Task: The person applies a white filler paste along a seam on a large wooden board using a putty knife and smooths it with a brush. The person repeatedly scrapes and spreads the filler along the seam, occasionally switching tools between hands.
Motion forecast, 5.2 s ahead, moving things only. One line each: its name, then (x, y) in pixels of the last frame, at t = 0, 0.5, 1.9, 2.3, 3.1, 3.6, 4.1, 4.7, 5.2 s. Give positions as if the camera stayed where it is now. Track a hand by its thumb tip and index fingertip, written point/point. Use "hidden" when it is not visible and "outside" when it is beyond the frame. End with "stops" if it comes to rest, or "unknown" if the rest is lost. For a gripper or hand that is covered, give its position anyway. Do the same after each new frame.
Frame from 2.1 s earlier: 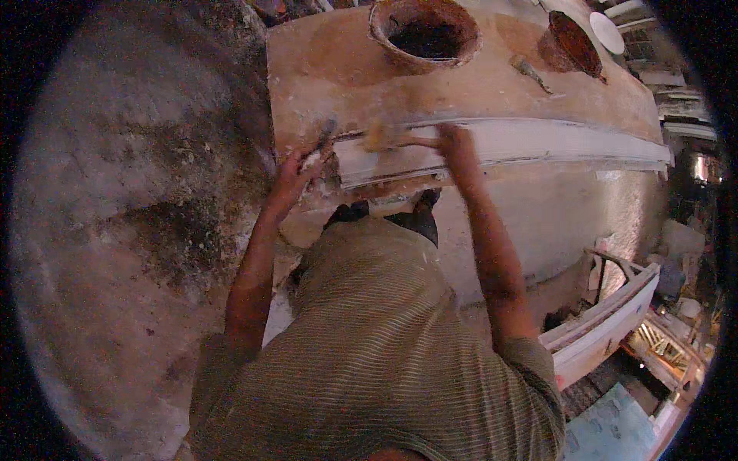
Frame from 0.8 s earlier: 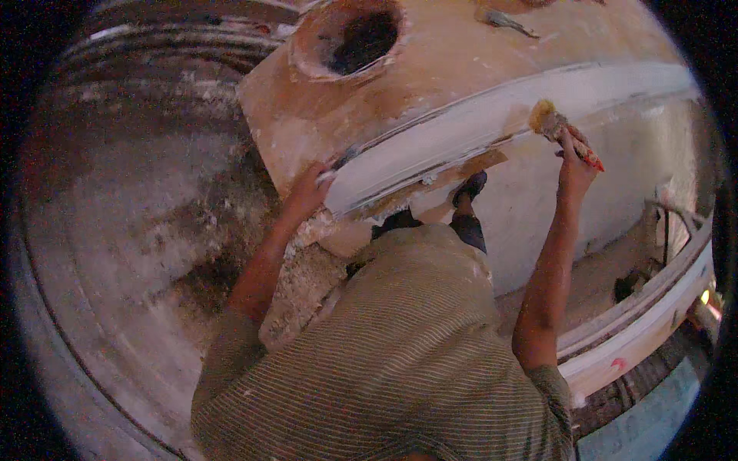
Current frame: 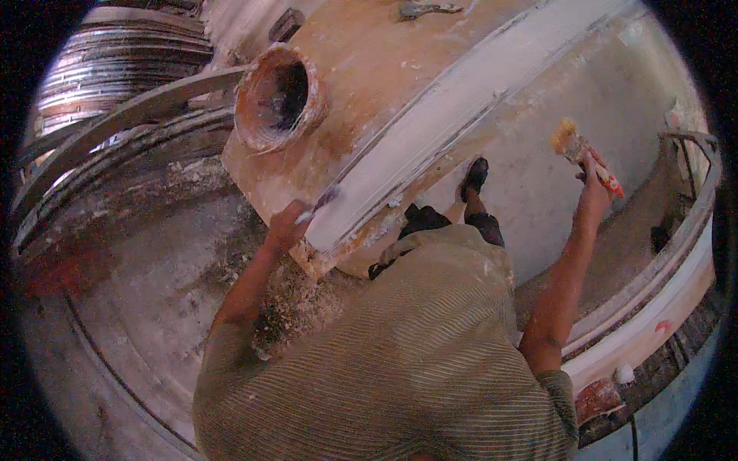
metal putty knife: (321, 203) (415, 116) (350, 171) (459, 60) (455, 48) (425, 87) (445, 64) (426, 130) (441, 126)
red-handled brush with yellow bristles: (582, 153) (569, 125) (587, 124) (585, 122) (593, 97) (592, 79) (586, 50) (548, 19) (514, 71)
left hand: (314, 215)/(314, 201) (407, 131)/(411, 117) (351, 185)/(346, 175) (460, 73)/(449, 63) (453, 56)/(445, 52) (414, 103)/(417, 89) (440, 77)/(437, 67) (422, 143)/(417, 135) (439, 137)/(432, 133)
right hand: (588, 156)/(591, 150) (571, 127)/(573, 120) (593, 122)/(591, 119) (593, 122)/(592, 117) (598, 96)/(598, 93) (595, 76)/(593, 74) (587, 46)/(585, 47) (551, 19)/(547, 18) (521, 67)/(517, 68)

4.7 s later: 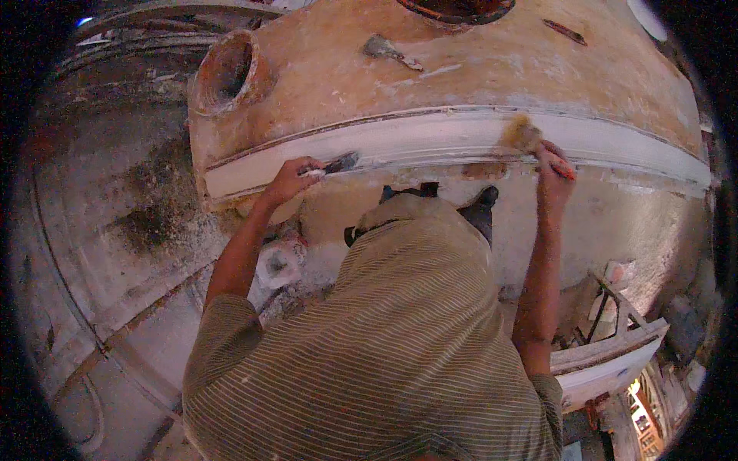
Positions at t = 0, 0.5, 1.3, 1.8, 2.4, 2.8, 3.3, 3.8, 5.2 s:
metal putty knife: (333, 166) (353, 168) (422, 158) (482, 155) (423, 154) (426, 141) (447, 140) (325, 133) (417, 112)
red-handled brush with yellow bristles: (535, 144) (442, 171) (529, 180) (537, 192) (541, 197) (542, 189) (537, 180) (535, 175) (580, 181)
left hand: (321, 177)/(323, 166) (343, 177)/(341, 169) (412, 170)/(410, 158) (474, 167)/(472, 152) (413, 164)/(410, 155) (420, 147)/(413, 144) (439, 149)/(431, 150) (319, 144)/(313, 140) (411, 123)/(409, 110)
right hand: (537, 147)/(537, 141) (451, 172)/(450, 169) (540, 184)/(542, 179) (542, 196)/(544, 191) (547, 201)/(548, 197) (550, 194)/(553, 189) (546, 184)/(548, 179) (543, 180)/(545, 175) (586, 184)/(587, 181)

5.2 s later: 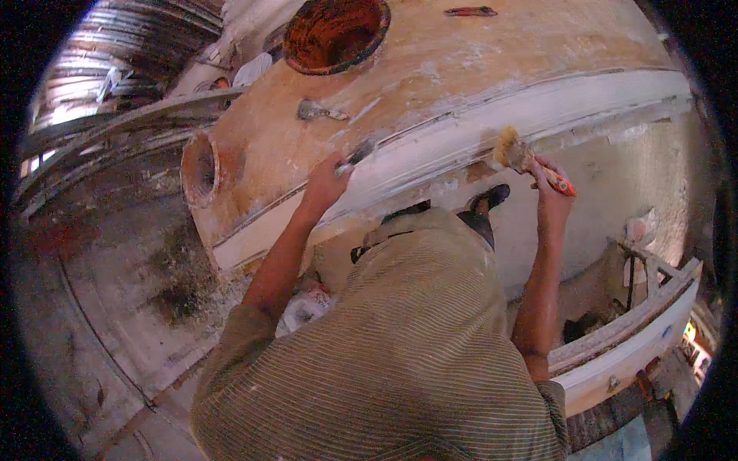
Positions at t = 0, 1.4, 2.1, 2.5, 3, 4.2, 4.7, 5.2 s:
metal putty knife: (355, 157) (432, 119) (443, 123) (520, 93) (526, 84) (529, 97) (584, 83) (582, 80)
red-handled brush with yellow bristles: (529, 163) (562, 168) (621, 194) (628, 186) (626, 194) (647, 140) (652, 122) (654, 120)
left hand: (352, 169)/(348, 158) (428, 131)/(421, 123) (439, 133)/(436, 124) (511, 100)/(508, 91) (527, 92)/(511, 84) (520, 102)/(521, 99) (578, 93)/(577, 85) (581, 89)/(571, 83)
right hand: (535, 164)/(538, 159) (568, 171)/(569, 168) (625, 197)/(625, 194) (632, 189)/(631, 187) (631, 198)/(629, 196) (652, 142)/(649, 140) (657, 123)/(655, 121) (659, 120)/(657, 120)

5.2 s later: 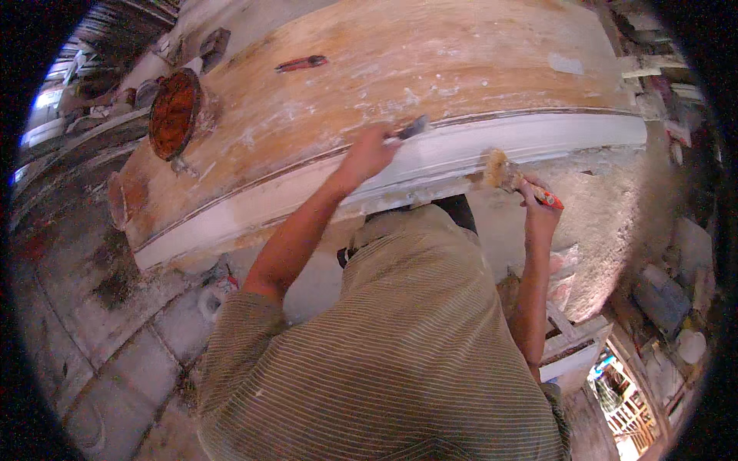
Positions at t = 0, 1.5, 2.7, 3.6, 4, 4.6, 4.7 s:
metal putty knife: (406, 133) (629, 138) (632, 146) (631, 132) (627, 137) (658, 129) (658, 127)
red-handled brush with yellow bristles: (518, 180) (656, 169) (652, 191) (656, 157) (639, 145) (657, 152) (660, 164)
left hand: (399, 145)/(391, 137) (626, 145)/(620, 139) (627, 150)/(626, 144) (630, 142)/(625, 138) (626, 149)/(621, 145) (656, 125)/(657, 123) (657, 119)/(659, 118)
right hand: (524, 181)/(526, 179) (658, 171)/(657, 171) (656, 194)/(654, 192) (655, 161)/(658, 157) (639, 146)/(637, 142) (657, 152)/(656, 150) (661, 164)/(660, 162)

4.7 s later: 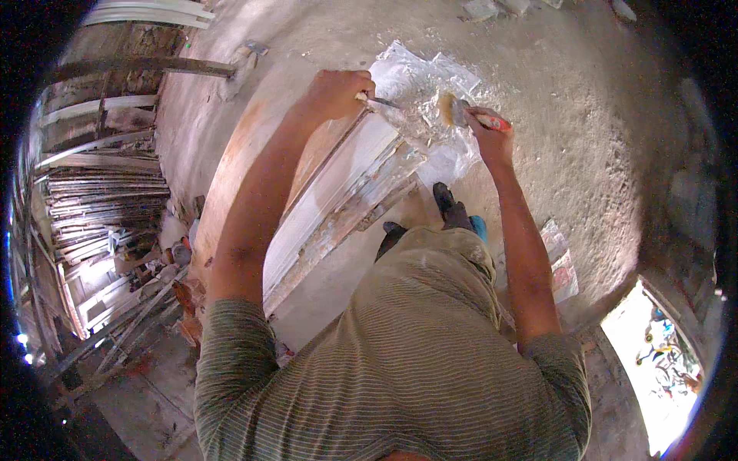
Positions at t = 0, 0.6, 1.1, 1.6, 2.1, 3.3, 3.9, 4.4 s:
metal putty knife: (382, 103) (385, 106) (401, 131) (336, 176) (333, 212) (341, 166) (334, 168) (403, 133)
red-handled brush with yellow bristles: (470, 115) (529, 184) (519, 175) (421, 178) (407, 193) (392, 188) (363, 205) (366, 209)
left hand: (362, 102)/(368, 94) (373, 101)/(377, 95) (389, 121)/(390, 115) (328, 198)/(325, 190) (333, 223)/(329, 216) (343, 186)/(344, 180) (325, 182)/(352, 168) (342, 196)/(352, 198)
right hand: (469, 116)/(470, 111) (529, 183)/(531, 181) (518, 172)/(520, 170) (416, 181)/(418, 174) (405, 194)/(409, 186) (390, 190)/(394, 178) (345, 192)/(356, 180) (413, 133)/(415, 125)

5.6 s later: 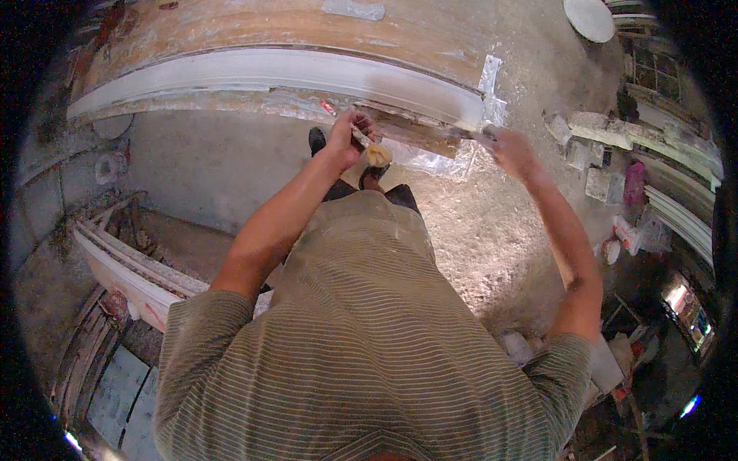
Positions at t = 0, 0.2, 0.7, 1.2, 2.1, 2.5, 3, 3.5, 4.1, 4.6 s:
metal putty knife: (473, 136) (466, 133) (465, 135) (408, 106) (395, 109) (378, 96) (306, 93) (200, 101) (127, 147) (97, 160)
red-handled brush with yellow bristles: (360, 136) (360, 134) (353, 135) (361, 133) (335, 133) (311, 141) (284, 133) (223, 118) (138, 149) (102, 145)
left hand: (353, 108)/(363, 117) (352, 105)/(363, 115) (346, 107)/(359, 116) (351, 106)/(367, 113) (323, 107)/(339, 112) (293, 120)/(307, 120) (269, 114)/(280, 114) (212, 105)/(225, 98) (131, 142)/(139, 137) (100, 150)/(102, 152)
right hand: (495, 148)/(473, 133) (486, 143)/(466, 129) (483, 147)/(470, 134) (418, 120)/(422, 114) (420, 121)/(402, 108) (384, 107)/(386, 97) (313, 100)/(323, 90) (221, 112)/(209, 98) (141, 145)/(138, 134) (105, 150)/(106, 141)

